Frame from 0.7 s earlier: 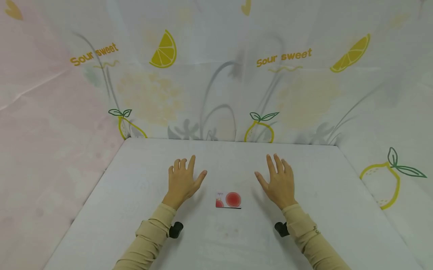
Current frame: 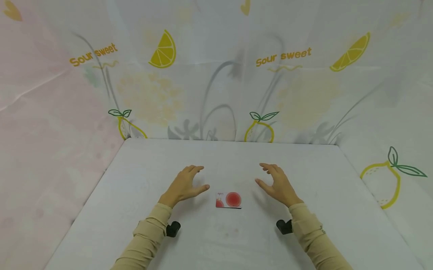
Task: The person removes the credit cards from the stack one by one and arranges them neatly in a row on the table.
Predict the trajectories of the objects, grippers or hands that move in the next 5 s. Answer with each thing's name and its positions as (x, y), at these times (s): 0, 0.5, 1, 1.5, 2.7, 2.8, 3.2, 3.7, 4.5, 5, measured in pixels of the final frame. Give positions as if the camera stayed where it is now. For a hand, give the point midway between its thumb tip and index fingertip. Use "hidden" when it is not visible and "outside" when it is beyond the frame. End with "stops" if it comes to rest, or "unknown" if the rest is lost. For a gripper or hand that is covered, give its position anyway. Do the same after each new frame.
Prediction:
left hand: (202, 178) (208, 187) (211, 191) (212, 192) (214, 199) (214, 199) (215, 200) (215, 201) (213, 199) (213, 196)
right hand: (255, 174) (249, 182) (243, 190) (237, 197) (233, 202) (234, 203) (233, 203) (233, 203) (232, 202) (230, 200)

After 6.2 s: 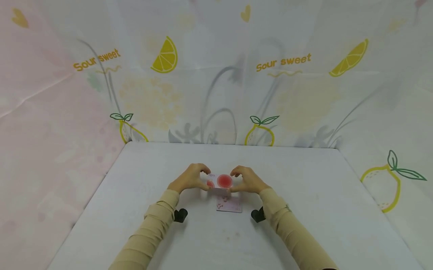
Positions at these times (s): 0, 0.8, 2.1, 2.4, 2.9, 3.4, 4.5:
white card with red circles: (220, 181) (212, 171) (203, 170) (202, 172) (202, 175) stops
left hand: (206, 182) (199, 172) (191, 171) (190, 173) (190, 175) stops
right hand: (226, 185) (217, 174) (208, 173) (207, 175) (206, 177) (206, 178) (203, 177)

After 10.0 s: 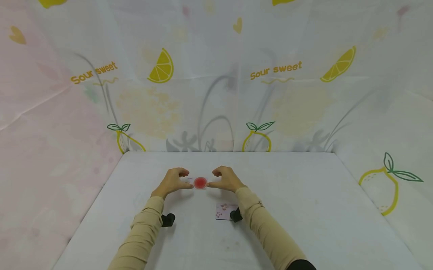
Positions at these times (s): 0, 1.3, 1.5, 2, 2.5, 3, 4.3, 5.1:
left hand: (187, 180) (191, 184) (191, 186) (195, 188) (197, 190) (198, 193) (205, 200) (210, 205)
right hand: (206, 180) (210, 185) (211, 186) (216, 189) (218, 191) (220, 193) (227, 201) (231, 206)

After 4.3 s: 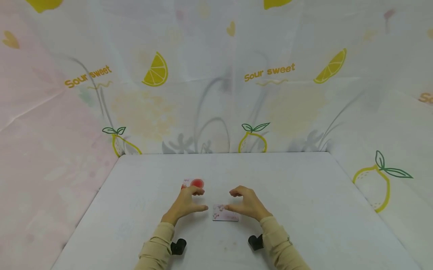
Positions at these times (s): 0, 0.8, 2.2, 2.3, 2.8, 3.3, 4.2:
left hand: (202, 201) (207, 206) (211, 211) stops
right hand: (224, 202) (228, 206) (229, 216) stops

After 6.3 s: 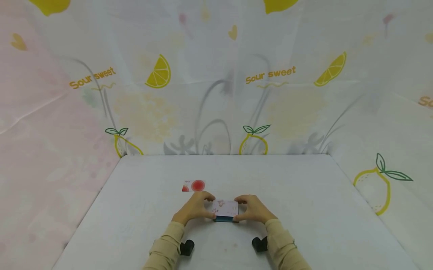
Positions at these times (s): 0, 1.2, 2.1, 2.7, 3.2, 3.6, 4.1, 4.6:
pink floral card: (225, 208) (224, 196) (221, 188) stops
left hand: (212, 209) (211, 198) (209, 189) stops
right hand: (230, 211) (228, 198) (226, 190) stops

